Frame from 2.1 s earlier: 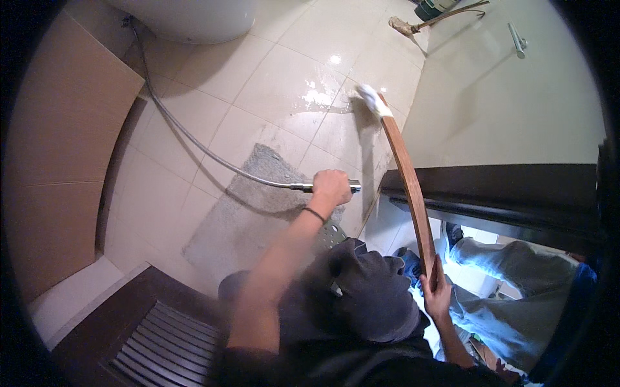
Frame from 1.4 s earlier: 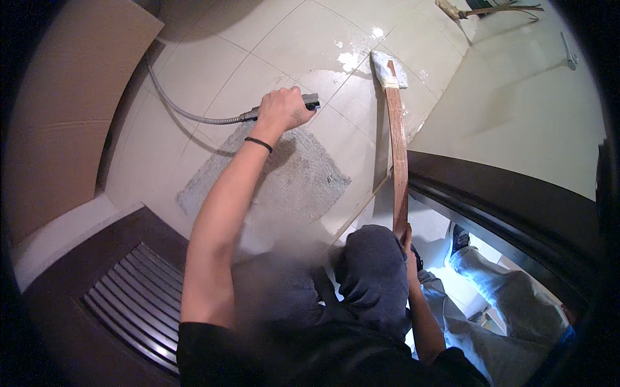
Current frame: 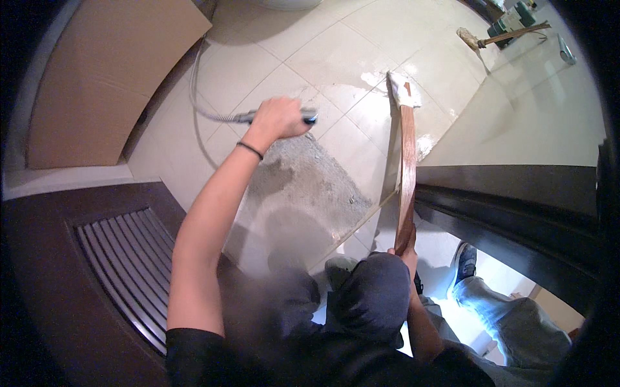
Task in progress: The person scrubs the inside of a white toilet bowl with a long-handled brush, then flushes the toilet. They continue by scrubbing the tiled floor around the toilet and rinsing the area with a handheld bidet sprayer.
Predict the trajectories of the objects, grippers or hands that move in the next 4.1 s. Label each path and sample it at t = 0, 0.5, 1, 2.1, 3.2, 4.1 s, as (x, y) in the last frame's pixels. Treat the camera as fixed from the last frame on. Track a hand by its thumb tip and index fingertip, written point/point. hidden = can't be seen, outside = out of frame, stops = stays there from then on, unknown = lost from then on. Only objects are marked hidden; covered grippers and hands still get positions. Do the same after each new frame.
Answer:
wooden scrubbing stick with white cloth head: (408, 160) (406, 204) (403, 209) (328, 164) (204, 168) (150, 144)
chrome bidet sprayer with hose: (286, 117) (340, 142) (336, 141) (262, 155) (200, 189) (189, 191)
left hand: (310, 122)/(293, 114) (346, 142)/(342, 140) (339, 140)/(336, 139) (265, 158)/(263, 157) (203, 193)/(202, 192) (192, 196)/(190, 193)
right hand: (391, 250)/(416, 230) (404, 297)/(425, 275) (407, 307)/(426, 281) (391, 240)/(383, 202) (269, 197)/(244, 172) (181, 150)/(164, 136)

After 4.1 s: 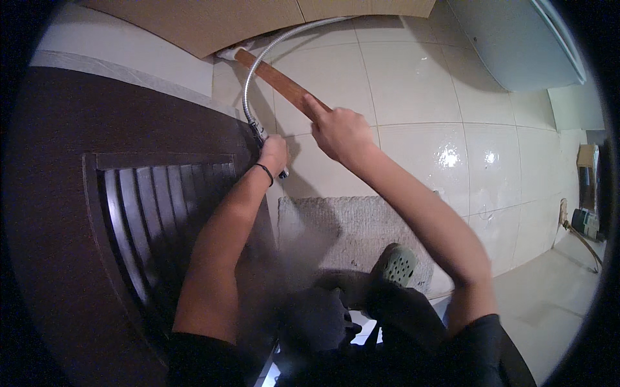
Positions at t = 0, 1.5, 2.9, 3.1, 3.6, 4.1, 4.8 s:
wooden scrubbing stick with white cloth head: (287, 88) (421, 167) (466, 12) (475, 74) (534, 167) (525, 112) (510, 88)
chrome bidet sprayer with hose: (274, 158) (340, 144) (408, 107) (409, 108) (425, 117) (427, 119) (426, 125)
left hand: (274, 166)/(274, 160) (354, 158)/(343, 143) (424, 118)/(405, 106) (426, 121)/(407, 107) (438, 129)/(422, 114) (442, 134)/(428, 116) (442, 138)/(425, 123)
right hand: (324, 131)/(314, 96) (432, 261)/(450, 233) (465, 37)/(469, 33) (471, 130)/(484, 115) (516, 227)/(532, 212) (532, 165)/(536, 157) (507, 137)/(515, 127)

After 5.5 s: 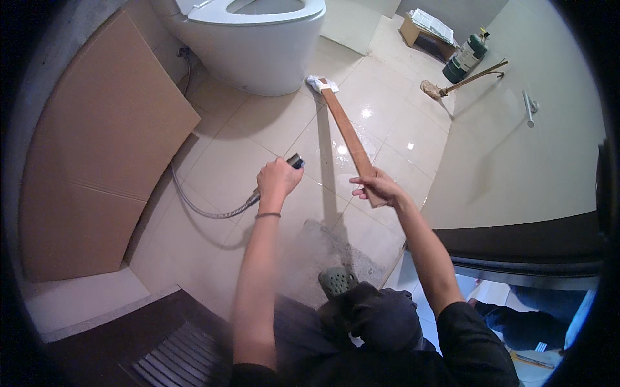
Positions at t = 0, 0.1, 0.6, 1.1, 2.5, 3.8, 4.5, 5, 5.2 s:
wooden scrubbing stick with white cloth head: (351, 139) (347, 143) (327, 155) (343, 124) (299, 157) (417, 218) (412, 263) (431, 234) (431, 227)
chrome bidet sprayer with hose: (285, 170) (283, 180) (272, 197) (272, 214) (274, 222) (366, 243) (375, 227) (382, 250) (379, 253)
left hand: (298, 168)/(283, 170) (297, 177)/(282, 178) (286, 194)/(269, 195) (285, 211)/(269, 210) (288, 221)/(272, 219) (369, 240)/(365, 240) (387, 226)/(376, 223) (386, 256)/(382, 249) (385, 263)/(379, 253)
right hand: (356, 179)/(360, 172) (347, 185)/(354, 177) (336, 197)/(348, 177) (347, 157)/(355, 143) (336, 206)/(335, 176) (419, 292)/(432, 271) (425, 336)/(440, 308) (442, 281)/(455, 267) (442, 287)/(453, 266)

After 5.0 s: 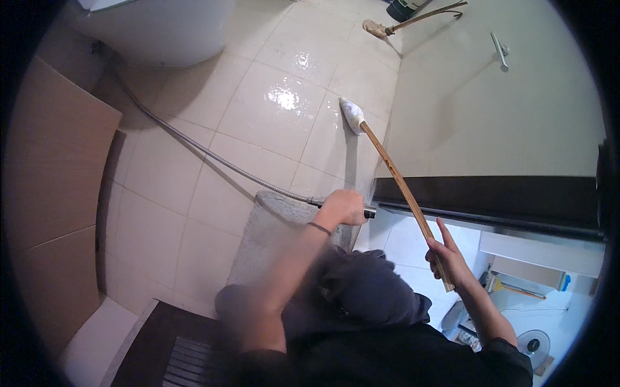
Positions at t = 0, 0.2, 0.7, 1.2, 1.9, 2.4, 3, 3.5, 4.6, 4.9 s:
wooden scrubbing stick with white cloth head: (404, 189) (404, 182) (423, 189) (412, 61) (319, 86) (292, 78) (355, 119) (347, 96) (325, 153) (331, 151)
chrome bidet sprayer with hose: (352, 209) (350, 214) (318, 225) (301, 246) (297, 231) (292, 196) (396, 153) (393, 144) (355, 166) (355, 158)
left hand: (357, 215)/(351, 208) (358, 224)/(349, 214) (355, 233)/(330, 205) (322, 254)/(296, 232) (316, 230)/(287, 211) (321, 198)/(287, 179) (420, 167)/(390, 143) (407, 165)/(390, 129) (288, 185)/(305, 195) (287, 173)/(311, 186)
right hand: (426, 240)/(435, 220) (429, 248)/(435, 221) (427, 254)/(431, 234) (402, 72)/(406, 78) (362, 179)/(352, 126) (330, 147)/(334, 113) (356, 220)/(364, 199) (334, 150)/(320, 143) (330, 120)/(316, 160) (331, 115)/(340, 169)

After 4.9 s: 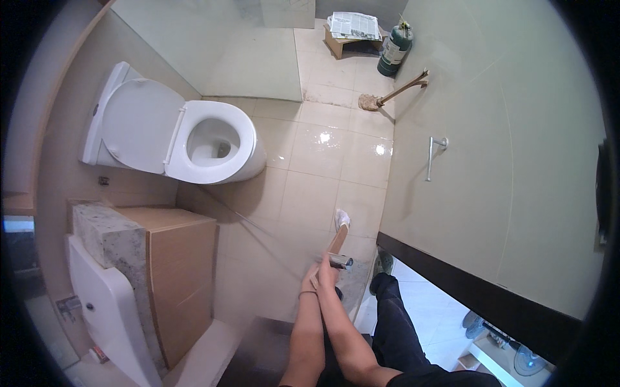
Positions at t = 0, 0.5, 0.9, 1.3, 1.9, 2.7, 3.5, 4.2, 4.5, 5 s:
wooden scrubbing stick with white cloth head: (335, 246) (319, 264) (306, 268) (306, 267) (306, 271) (306, 270) (303, 270) (299, 273) (295, 276) (260, 306)
chrome bidet sprayer with hose: (335, 260) (363, 190) (368, 175) (365, 177) (360, 170) (367, 185) (377, 191) (371, 144) (360, 163) (330, 210)
left hand: (317, 260)/(328, 262) (312, 271)/(322, 276) (299, 280)/(310, 286) (298, 278)/(309, 284) (298, 282)/(308, 287) (297, 280)/(306, 288) (294, 281)/(302, 289) (291, 282)/(297, 288) (290, 286)/(297, 293) (264, 307)/(268, 314)
right hand: (322, 253)/(333, 261) (362, 181)/(369, 185) (369, 160)/(377, 162) (365, 165)/(379, 167) (365, 148)/(374, 160) (374, 167)/(379, 177) (386, 171)/(392, 182) (375, 124)/(385, 134) (365, 142)/(377, 150) (329, 197)/(344, 195)

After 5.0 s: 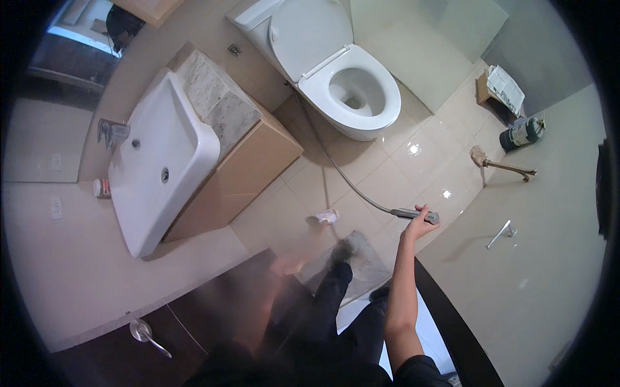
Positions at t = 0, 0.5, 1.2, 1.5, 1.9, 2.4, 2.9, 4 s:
wooden scrubbing stick with white cloth head: (305, 247) (291, 248) (305, 267) (301, 262) (299, 265) (306, 277) (301, 271) (316, 270)
chrome bidet sprayer with hose: (419, 215) (413, 138) (412, 133) (410, 136) (371, 105) (316, 122) (296, 123) (450, 118)
left hand: (309, 250)/(305, 257) (296, 263)/(288, 262) (304, 278)/(298, 277) (299, 275)/(292, 274) (299, 279)/(291, 278) (306, 292)/(300, 291) (300, 289)/(293, 287) (310, 287)/(301, 284)
right hand: (428, 205)/(436, 212) (406, 119)/(424, 125) (402, 108)/(418, 117) (404, 113)/(420, 121) (356, 83)/(380, 86) (297, 119)/(320, 109) (279, 123)/(300, 112) (440, 98)/(449, 103)

